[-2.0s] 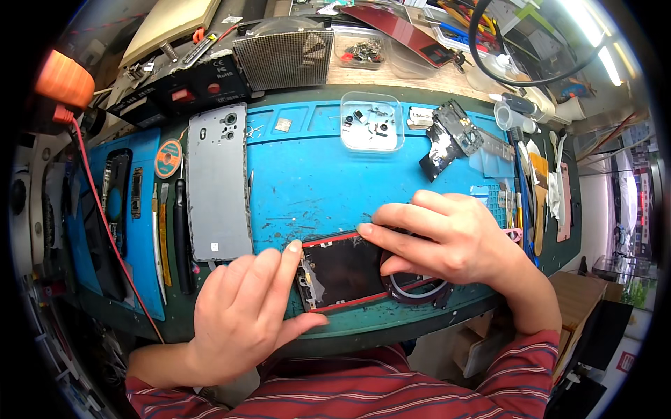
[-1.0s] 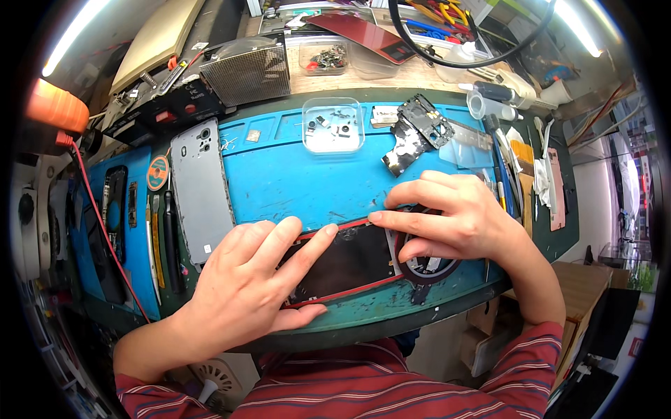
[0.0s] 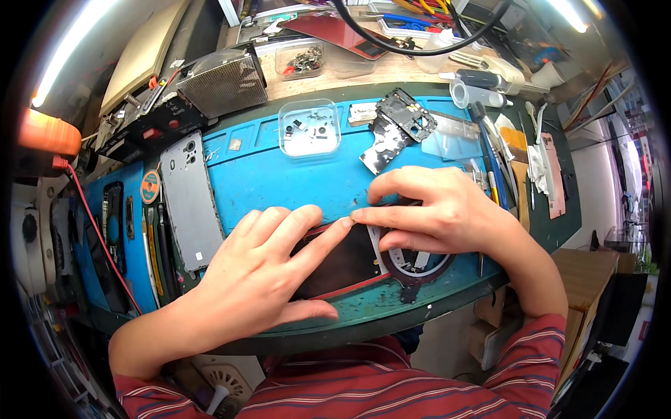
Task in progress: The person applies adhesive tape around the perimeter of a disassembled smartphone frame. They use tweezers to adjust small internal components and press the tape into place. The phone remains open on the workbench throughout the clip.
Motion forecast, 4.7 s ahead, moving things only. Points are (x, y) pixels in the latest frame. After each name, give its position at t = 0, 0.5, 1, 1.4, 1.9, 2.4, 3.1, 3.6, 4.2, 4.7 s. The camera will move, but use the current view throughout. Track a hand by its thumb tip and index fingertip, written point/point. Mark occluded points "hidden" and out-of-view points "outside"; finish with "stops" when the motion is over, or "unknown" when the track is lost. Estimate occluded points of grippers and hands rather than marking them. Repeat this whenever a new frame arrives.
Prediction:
roll of thin red adhesive tape: (416, 246) (426, 241) (426, 239) (428, 238) (445, 214) (429, 187) (375, 167) (343, 157) (322, 166) (330, 171)
pink-handled thread snips: (464, 232) (464, 232) (464, 232) (464, 232) (464, 232) (464, 232) (464, 232) (464, 232) (426, 237) (407, 219)
left hand: (321, 311)/(346, 224) (317, 308)/(358, 218) (316, 308)/(367, 214) (318, 306)/(372, 211) (321, 307)/(370, 210) (326, 293)/(364, 202) (339, 277)/(350, 189) (327, 205)/(328, 194) (319, 212)/(313, 197) (326, 219)/(322, 202)
right hand: (382, 245)/(366, 215) (406, 239)/(390, 210) (404, 237)/(388, 209) (410, 220)/(395, 195) (436, 176)/(425, 147) (435, 189)/(423, 183) (398, 219)/(389, 193) (496, 202)/(509, 172) (417, 236)/(426, 207) (401, 229)/(409, 203)

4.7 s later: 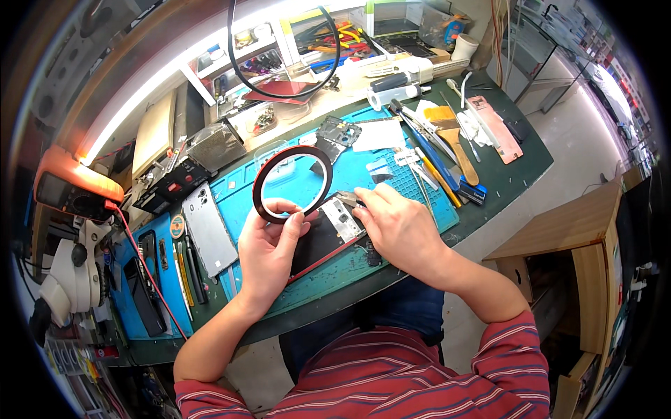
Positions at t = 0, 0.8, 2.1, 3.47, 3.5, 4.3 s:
roll of thin red adhesive tape: (292, 184) (294, 186) (208, 200) (382, 328) (379, 323) (385, 308)
pink-handled thread snips: (356, 202) (354, 202) (342, 213) (409, 196) stops
left hand: (298, 217)/(294, 207) (296, 218)/(294, 209) (226, 231)/(220, 219) (372, 339)/(371, 312) (373, 338)/(369, 309) (370, 315)/(361, 284)
right hand: (358, 213)/(360, 193) (359, 212)/(361, 199) (357, 217)/(345, 198) (394, 324)/(376, 301) (395, 318)/(378, 297) (405, 300)/(392, 274)

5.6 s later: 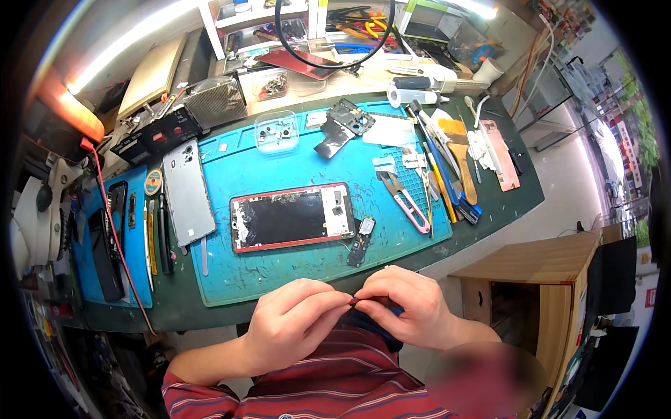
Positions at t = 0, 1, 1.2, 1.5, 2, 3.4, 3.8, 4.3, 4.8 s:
roll of thin red adhesive tape: (372, 312) (388, 260) (387, 259) (387, 259) (387, 258) (393, 258) (393, 258) (399, 257) (374, 222)
left hand: (344, 309)/(343, 296) (324, 284)/(328, 251) (324, 281)/(327, 250) (327, 281)/(330, 249) (330, 289)/(336, 247) unknown
right hand: (359, 307)/(365, 295) (367, 248)/(375, 241) (367, 249)/(376, 240) (367, 250)/(375, 240) (368, 249)/(376, 241) (390, 253)/(372, 239) (387, 252)/(373, 239) (382, 252)/(367, 233) (386, 219)/(353, 194)

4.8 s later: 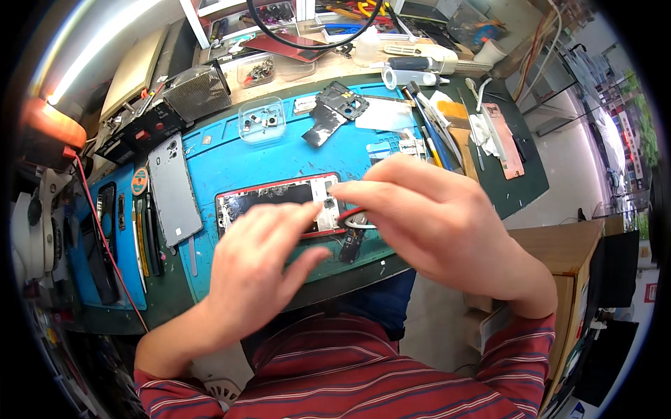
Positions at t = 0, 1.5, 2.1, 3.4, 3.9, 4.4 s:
roll of thin red adhesive tape: (368, 219) (339, 185) (364, 207) (476, 211) (420, 255) (379, 325)
pink-handled thread snips: hidden (356, 244) (456, 261) (508, 251) (463, 295) hidden
left hand: (319, 254)/(319, 206) (314, 221)/(313, 206) (327, 251)/(327, 229) (330, 223)/(323, 216) (358, 293)/(368, 260) (357, 332)/(366, 314)
right hand: (382, 214)/(343, 189) (355, 259)/(366, 235) (409, 251)/(422, 220) (493, 237)/(478, 237) (435, 289)/(423, 285) (387, 321)/(391, 296)

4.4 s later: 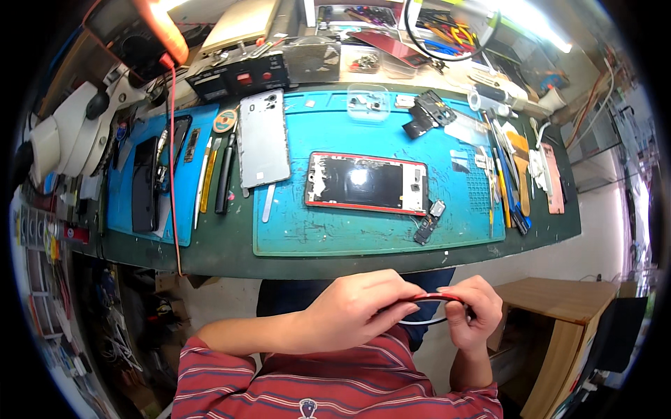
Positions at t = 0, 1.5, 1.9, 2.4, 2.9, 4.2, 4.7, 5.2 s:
roll of thin red adhesive tape: (430, 309) (374, 289) (429, 229) (430, 225) (420, 237) (397, 213) (395, 209) (402, 193)
open smartphone frame with red edges: (366, 183) (366, 183) (368, 197) (378, 195) stops
left hand: (409, 312)/(424, 294) (358, 299)/(352, 274) (353, 239)/(332, 178) (358, 214)/(366, 189) (392, 240)/(395, 227) (348, 215)/(349, 186) (342, 216)/(347, 191) (326, 200)/(335, 169)
right hand: (438, 307)/(444, 286) (384, 260)/(381, 202) (433, 193)/(428, 198) (435, 211)/(424, 200) (412, 231)/(407, 211) (379, 202)/(376, 194) (378, 204)/(377, 200) (383, 182)/(383, 173)

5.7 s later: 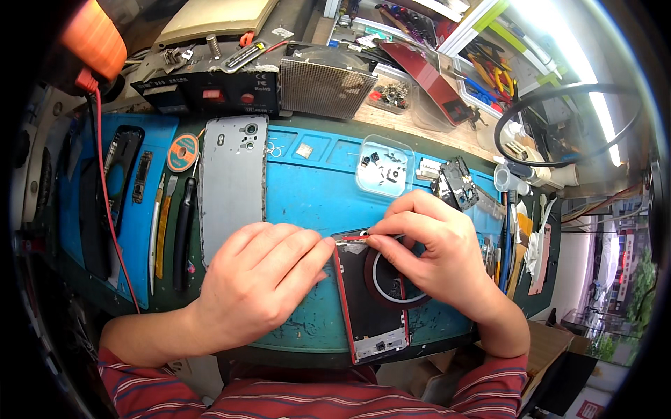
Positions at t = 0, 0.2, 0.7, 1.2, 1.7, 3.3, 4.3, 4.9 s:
roll of thin red adhesive tape: (399, 272) (398, 271) (396, 271) (396, 272) (394, 272) (418, 271) stops
right hand: (375, 241)/(381, 234) (371, 242)/(378, 234) (370, 245)/(375, 236) (370, 243)/(372, 234) (369, 244)/(374, 237) (386, 269)/(389, 235) (387, 270)/(391, 236) (386, 274)/(388, 233)

